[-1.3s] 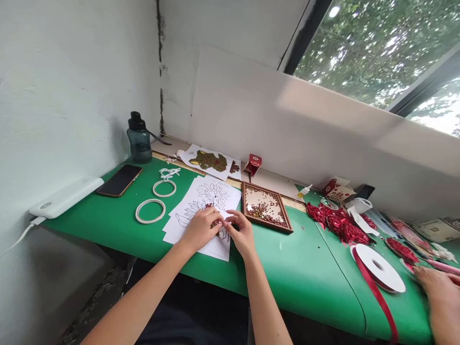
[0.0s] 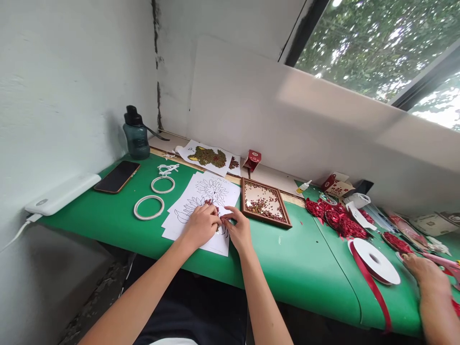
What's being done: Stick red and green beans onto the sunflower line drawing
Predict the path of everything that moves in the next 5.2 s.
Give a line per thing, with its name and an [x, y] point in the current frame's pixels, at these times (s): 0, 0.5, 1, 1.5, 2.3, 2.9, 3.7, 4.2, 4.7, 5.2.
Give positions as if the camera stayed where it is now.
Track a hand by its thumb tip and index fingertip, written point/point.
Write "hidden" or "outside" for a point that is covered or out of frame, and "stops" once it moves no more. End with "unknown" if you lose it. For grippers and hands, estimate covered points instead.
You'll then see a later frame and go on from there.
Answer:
small bean: hidden hidden hidden hidden hidden hidden [239, 199] [225, 208] [221, 212] [221, 212]
right hand: [224, 219]/[224, 208] [224, 220]/[223, 210] [228, 216]/[230, 209] [236, 213]/[237, 207] [252, 199]/[249, 183] [255, 199]/[248, 187] [239, 202]/[240, 193] [225, 211]/[235, 206] stops

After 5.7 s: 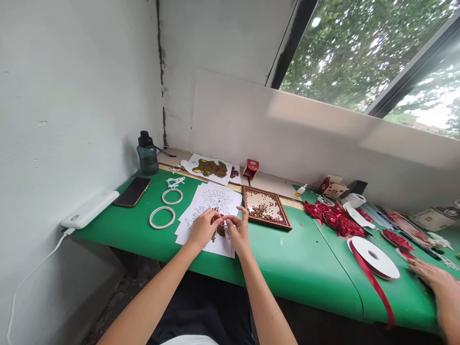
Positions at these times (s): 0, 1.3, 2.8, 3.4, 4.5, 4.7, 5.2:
small bean: [224, 218] [222, 217] [231, 213] [226, 226] stops
left hand: [221, 218]/[221, 221] [219, 217]/[221, 220] [222, 223]/[227, 220] [220, 230]/[228, 232] [216, 225]/[224, 226] stops
right hand: [227, 218]/[236, 209] [227, 219]/[223, 217] [233, 217]/[230, 216] [229, 225]/[226, 226] [233, 229]/[225, 229] stops

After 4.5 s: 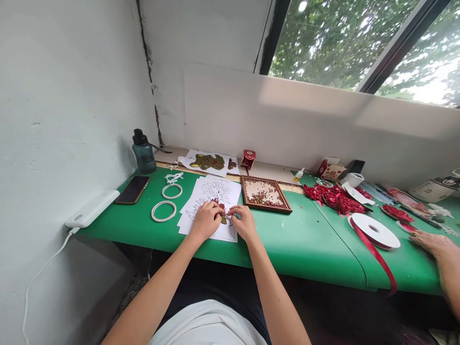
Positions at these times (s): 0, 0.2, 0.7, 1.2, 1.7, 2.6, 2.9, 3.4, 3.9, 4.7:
left hand: [218, 214]/[225, 214] [218, 213]/[225, 214] [218, 213]/[225, 214] [220, 215]/[227, 215] [222, 216]/[229, 213] [227, 220]/[231, 219] [227, 220]/[231, 218] [226, 219]/[230, 219] [228, 221]/[232, 221] [227, 221]/[230, 217]
right hand: [234, 216]/[227, 217] [236, 217]/[227, 216] [236, 217]/[225, 217] [241, 216]/[231, 210] [241, 214]/[233, 209] [265, 199]/[261, 190] [264, 196]/[259, 196] [265, 194]/[262, 193] [267, 193]/[265, 192] [267, 193]/[266, 192]

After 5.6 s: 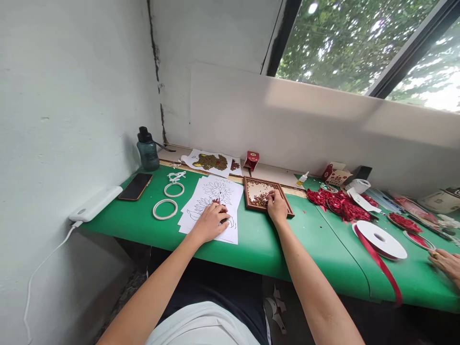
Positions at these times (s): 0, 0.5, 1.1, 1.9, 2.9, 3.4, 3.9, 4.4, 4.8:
small bean: [268, 195] [268, 195] [267, 194] [230, 213] [229, 216] [229, 215] hidden hidden hidden
right hand: [270, 196]/[268, 193] [269, 195]/[268, 195] [269, 195]/[268, 195] [234, 214]/[230, 215] [236, 217]/[228, 218] [236, 216]/[227, 218] [240, 216]/[230, 214] [264, 200]/[261, 193] [266, 199]/[264, 197]

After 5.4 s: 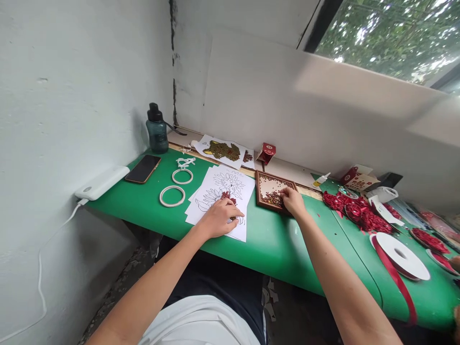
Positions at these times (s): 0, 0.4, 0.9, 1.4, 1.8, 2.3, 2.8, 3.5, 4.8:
small bean: hidden [285, 191] [293, 190] [246, 204] [240, 207] [239, 208] [238, 207] [245, 208] [241, 210]
left hand: [237, 220]/[246, 218] [238, 219]/[246, 217] [238, 218]/[247, 211] [236, 215]/[242, 207] [236, 213]/[239, 211] stops
right hand: [282, 195]/[279, 193] [284, 191]/[285, 191] [293, 190]/[293, 189] [246, 205]/[245, 205] [243, 207]/[241, 207] [242, 208]/[240, 209] [240, 209]/[238, 210] [247, 207]/[246, 207] [245, 211]/[242, 211]

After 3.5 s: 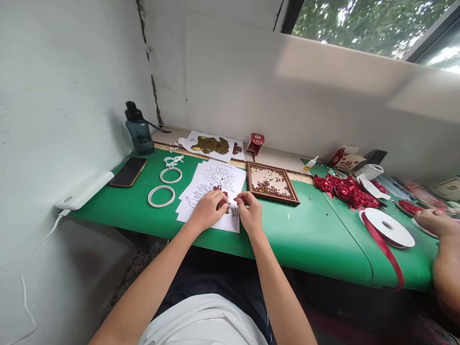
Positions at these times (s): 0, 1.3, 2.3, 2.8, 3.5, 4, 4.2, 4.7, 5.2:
left hand: [226, 203]/[227, 206] [227, 203]/[229, 205] [223, 204]/[230, 208] [223, 204]/[231, 204] [224, 205]/[231, 206] [223, 205]/[231, 206] [226, 207]/[233, 206] [225, 209]/[230, 215] [225, 208]/[231, 214]
right hand: [238, 199]/[237, 198] [236, 203]/[234, 203] stops

